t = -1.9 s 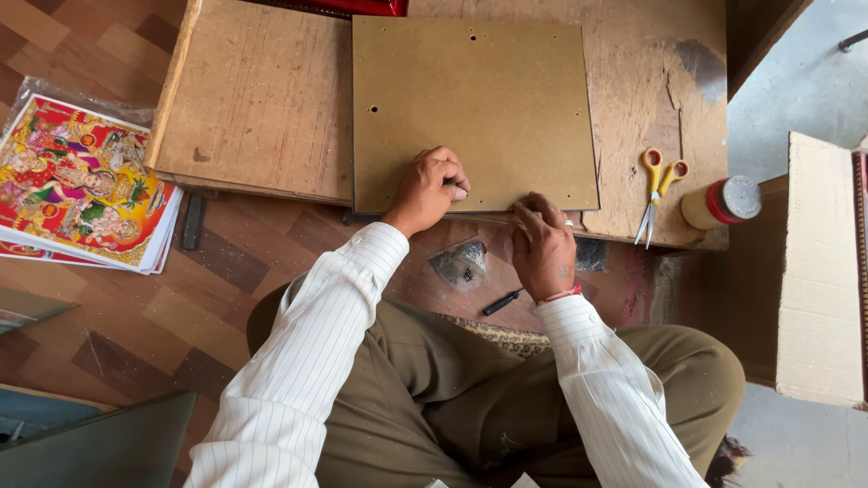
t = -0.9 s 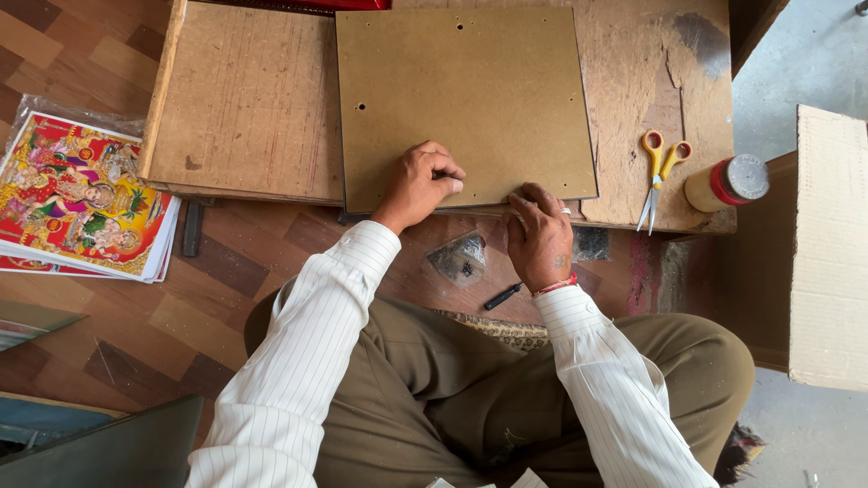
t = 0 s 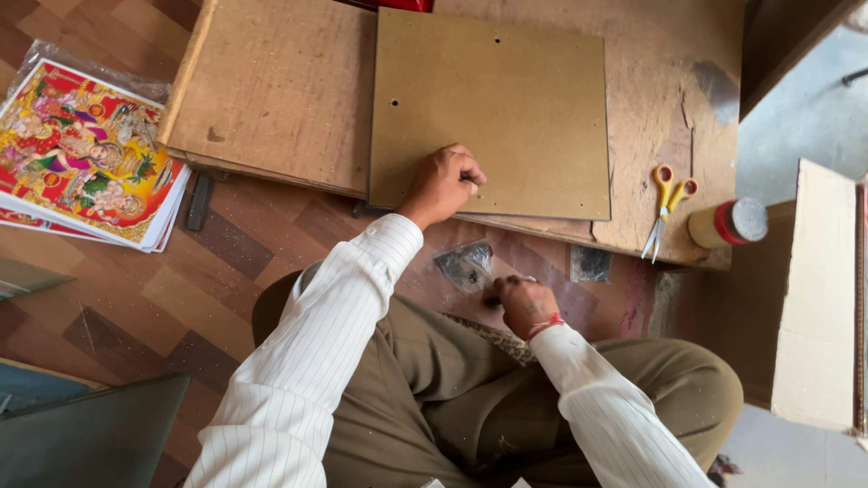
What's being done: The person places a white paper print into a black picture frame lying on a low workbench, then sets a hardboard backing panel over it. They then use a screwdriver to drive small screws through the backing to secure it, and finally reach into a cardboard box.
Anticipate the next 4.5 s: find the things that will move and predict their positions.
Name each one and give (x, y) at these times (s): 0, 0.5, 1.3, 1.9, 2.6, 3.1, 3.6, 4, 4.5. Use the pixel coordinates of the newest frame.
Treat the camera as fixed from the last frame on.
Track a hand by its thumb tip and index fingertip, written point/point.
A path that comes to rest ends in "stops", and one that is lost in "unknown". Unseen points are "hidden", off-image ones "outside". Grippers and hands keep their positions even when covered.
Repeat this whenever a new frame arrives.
small black-handled screwdriver: (499, 298) (524, 192) (519, 182) (523, 183) (523, 193) (512, 184) (521, 183) (507, 186) (499, 184)
right hand: (513, 302)/(506, 292) (525, 195)/(556, 157) (517, 181)/(550, 150) (516, 184)/(550, 157) (519, 192)/(533, 180) (512, 178)/(536, 189) (524, 171)/(539, 189) (515, 188)/(530, 189) (509, 194)/(521, 189)

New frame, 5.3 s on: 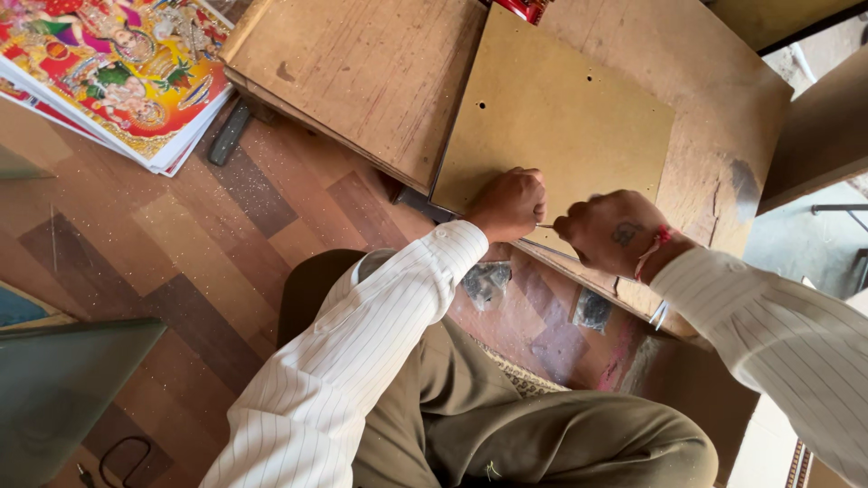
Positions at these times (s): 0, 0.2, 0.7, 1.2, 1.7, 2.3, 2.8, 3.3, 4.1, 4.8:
small black-handled screwdriver: (553, 226) (559, 226) (553, 227) (550, 227) (554, 227) (553, 227) (557, 224) (553, 223) (556, 223) (578, 228)
right hand: (571, 239)/(573, 235) (560, 223)/(568, 234) (561, 232)/(565, 233) (572, 247)/(571, 239) (558, 234)/(564, 226) (556, 230)/(559, 233) (560, 230)/(554, 227) (556, 226)/(555, 226) (561, 231)/(555, 230) (580, 246)/(588, 233)

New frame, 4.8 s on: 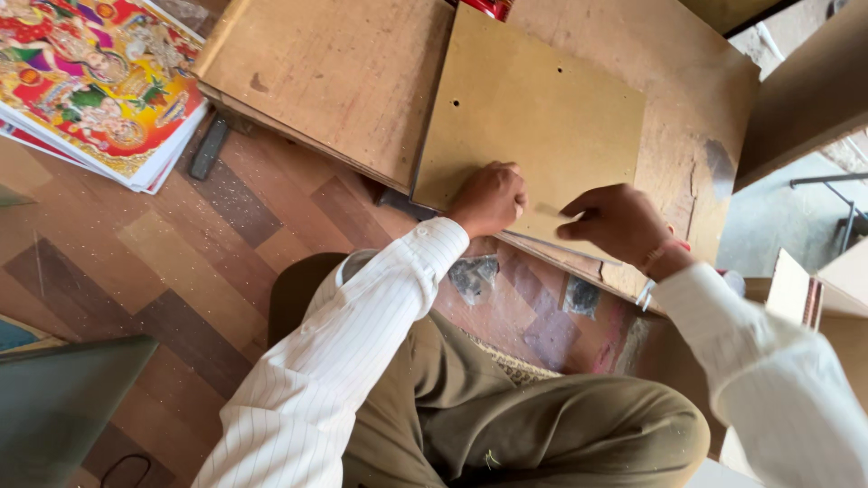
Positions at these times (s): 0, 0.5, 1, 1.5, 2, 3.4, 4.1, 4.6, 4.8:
brown hardboard backing panel with frame: (536, 131) (528, 143) (511, 136) stops
small black-handled screwdriver: (567, 216) (652, 249) (642, 262) (674, 261) (677, 269) (703, 271) (703, 271) (703, 271) (679, 274)
left hand: (515, 201)/(513, 207) (478, 175)/(476, 159) (408, 122)/(397, 106) (493, 309)/(492, 306) (472, 295)/(475, 286) (552, 240)/(552, 239) stops
right hand: (570, 233)/(577, 220) (613, 243)/(610, 251) (578, 247)/(578, 259) (618, 245)/(609, 247) (616, 254)/(624, 250) (571, 253)/(574, 254) (571, 253)/(575, 254) (591, 255)/(594, 254) (614, 268)/(627, 264)

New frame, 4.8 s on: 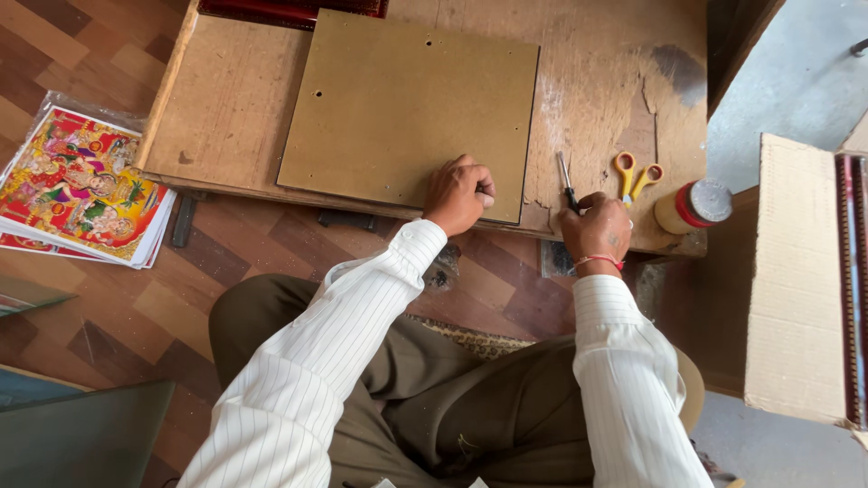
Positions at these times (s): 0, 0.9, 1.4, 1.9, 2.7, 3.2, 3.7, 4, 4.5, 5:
small black-handled screwdriver: (568, 190) (488, 147) (475, 143) (474, 142) (485, 149) (476, 146) (473, 147) (461, 147) (468, 149) (459, 150)
left hand: (488, 199)/(485, 196) (506, 192)/(508, 181) (502, 195)/(502, 185) stops
right hand: (568, 210)/(584, 202) (513, 172)/(521, 132) (509, 176)/(514, 140) (509, 174)/(514, 144) (505, 175)/(521, 156) (500, 172)/(512, 154) (506, 169)/(512, 146) (512, 168)/(503, 141) (506, 172)/(505, 157) (509, 171)/(507, 146)

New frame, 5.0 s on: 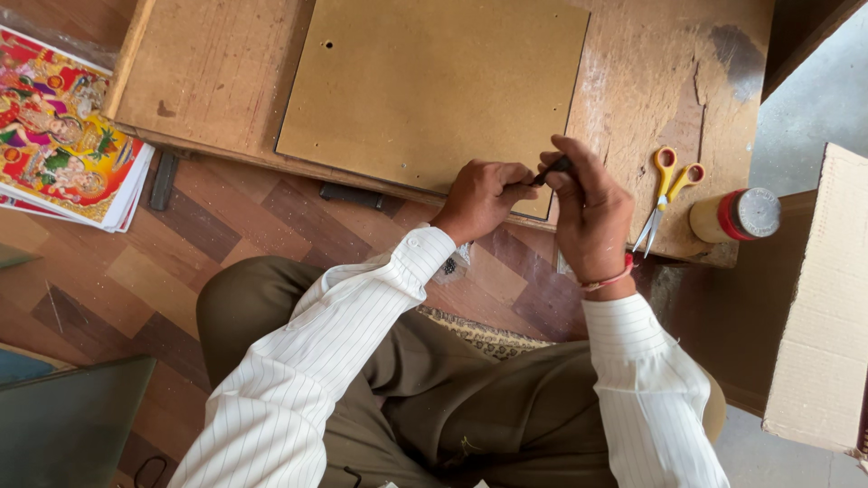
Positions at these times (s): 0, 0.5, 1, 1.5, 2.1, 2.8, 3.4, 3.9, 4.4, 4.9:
brown hardboard backing panel with frame: (433, 83) (433, 83) (433, 83) (433, 83) (433, 83) (476, 75) (495, 76) (485, 79) stops
small black-handled screwdriver: (547, 172) (553, 168) (554, 171) (558, 171) (567, 174) (625, 176) (490, 255) (498, 265) (506, 275) (506, 275)
left hand: (538, 191)/(529, 183) (536, 194)/(532, 183) (535, 193)/(532, 184) (534, 194)/(535, 181) (530, 191)/(536, 172) (357, 142)/(340, 132) (412, 186)/(387, 158) (409, 163)/(397, 169) (404, 166)/(397, 172) (414, 172)/(405, 185)
right hand: (555, 170)/(558, 141) (544, 167)/(562, 164) (549, 170)/(552, 159) (540, 167)/(559, 170) (585, 156)/(597, 157) (596, 172)/(603, 166) (483, 262)/(490, 259) (458, 274)/(456, 262) (448, 270)/(446, 258) (440, 270)/(442, 261)

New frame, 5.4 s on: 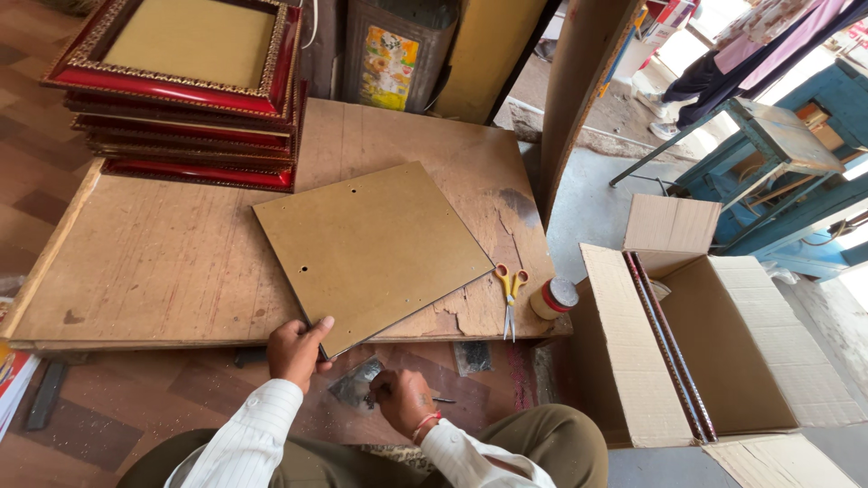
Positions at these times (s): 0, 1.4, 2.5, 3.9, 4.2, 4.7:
small black-handled screwdriver: (441, 400) (441, 400) (409, 373) (374, 314) stops
left hand: (330, 318)/(324, 335) (333, 326)/(328, 321) (347, 330)/(345, 331) (360, 333)/(365, 322) stops
right hand: (379, 390)/(373, 389) (378, 326)/(376, 317) (413, 374)/(416, 369) (366, 320)/(373, 294) (367, 319)/(374, 295) (360, 316)/(369, 291)

